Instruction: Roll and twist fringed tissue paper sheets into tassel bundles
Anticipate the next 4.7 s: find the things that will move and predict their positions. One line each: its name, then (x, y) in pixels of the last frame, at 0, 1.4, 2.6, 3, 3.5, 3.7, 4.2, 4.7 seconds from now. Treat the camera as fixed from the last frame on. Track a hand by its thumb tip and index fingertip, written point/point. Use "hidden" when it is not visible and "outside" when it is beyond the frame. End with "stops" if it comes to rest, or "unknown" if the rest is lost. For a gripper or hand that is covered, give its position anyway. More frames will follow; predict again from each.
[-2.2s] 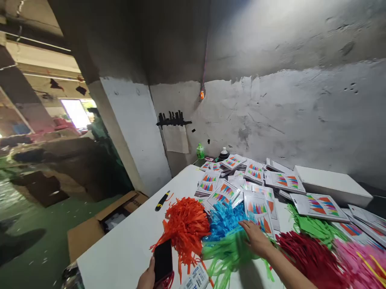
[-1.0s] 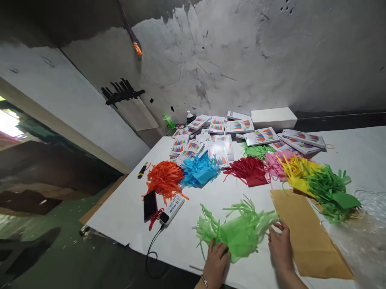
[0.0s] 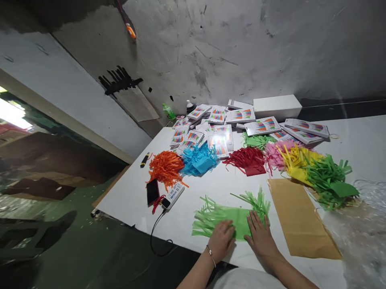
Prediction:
light green fringed tissue sheet: (233, 221) (238, 216) (238, 218) (242, 219) (241, 218) (240, 219) (243, 224) (243, 223)
left hand: (229, 235)/(232, 226) (232, 208)/(229, 209) (235, 224)/(238, 225) (232, 218)/(232, 222) (236, 222)/(237, 218) (237, 223)/(239, 227) (233, 225)/(235, 228) (234, 224)/(236, 225)
right hand: (249, 232)/(246, 216) (244, 220)/(242, 219) (245, 224)/(241, 226) (253, 219)/(251, 222) (245, 222)/(245, 225) (245, 224)/(245, 228) (253, 222)/(252, 225) (252, 222)/(249, 223)

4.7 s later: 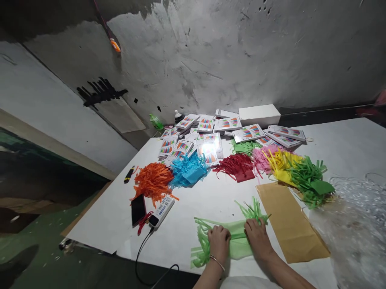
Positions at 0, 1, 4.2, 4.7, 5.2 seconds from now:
light green fringed tissue sheet: (236, 233) (235, 234) (316, 233) (329, 238) (339, 242)
left hand: (228, 235)/(230, 237) (227, 238)/(229, 241) (324, 226)/(305, 227) (323, 205)/(315, 213) (325, 209)/(331, 216)
right hand: (246, 230)/(243, 232) (245, 235)/(243, 238) (318, 233)/(313, 225) unknown

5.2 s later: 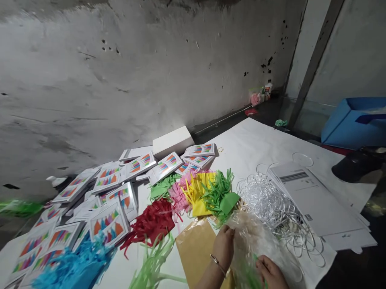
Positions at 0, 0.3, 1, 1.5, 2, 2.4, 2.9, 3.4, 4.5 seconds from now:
light green fringed tissue sheet: (253, 277) (250, 279) outside outside outside outside outside outside outside
left hand: (236, 239)/(243, 243) (243, 246)/(248, 241) outside outside outside outside outside outside outside
right hand: (253, 263)/(257, 273) (254, 265)/(257, 275) outside outside outside outside outside outside outside

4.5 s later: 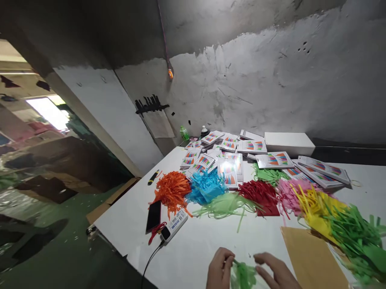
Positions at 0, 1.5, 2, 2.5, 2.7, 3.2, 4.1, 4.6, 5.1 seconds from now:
light green fringed tissue sheet: (244, 275) (258, 280) (265, 283) (264, 280) (262, 277) (261, 276) (258, 278) (262, 286) (265, 284)
left hand: (231, 256)/(235, 262) outside outside (251, 272)/(252, 276) (250, 269)/(250, 271) (258, 287)/(259, 280) (253, 281)/(253, 276) (249, 284)/outside (252, 282)/(257, 288)
right hand: (254, 254)/(249, 247) outside outside (275, 279)/(277, 288) (273, 272)/(276, 281) (266, 287)/(263, 288) (264, 282)/(262, 286) outside (275, 279)/(275, 282)

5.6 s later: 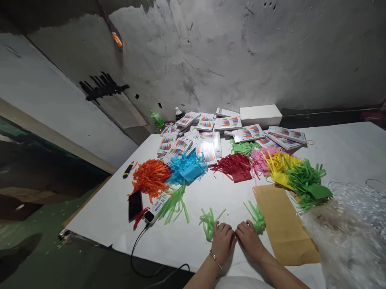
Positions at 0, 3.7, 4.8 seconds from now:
light green fringed tissue sheet: (235, 231) (264, 242) (251, 261)
left hand: (234, 235)/(236, 236) (260, 251)/(255, 246) (245, 255)/(247, 251)
right hand: (237, 233)/(236, 236) (268, 253)/(267, 266) (253, 257)/(252, 269)

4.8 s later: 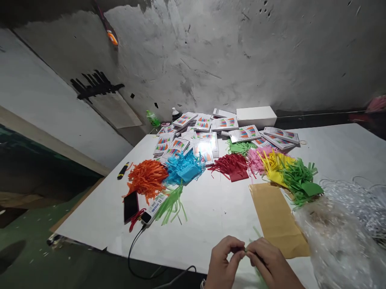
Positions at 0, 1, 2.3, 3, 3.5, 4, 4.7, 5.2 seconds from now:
left hand: (243, 250)/(244, 247) (243, 247)/(247, 245) (240, 236)/(241, 239) (242, 239)/(242, 250) (244, 238)/(241, 248) (244, 240)/(241, 248) (243, 242)/(243, 250) (244, 244)/(244, 252)
right hand: (250, 251)/(250, 263) (247, 245)/(246, 256) (245, 238)/(243, 246) (245, 244)/(247, 255) (246, 247)/(244, 249) (246, 245)/(246, 251) (246, 246)/(244, 250) (248, 246)/(249, 256)

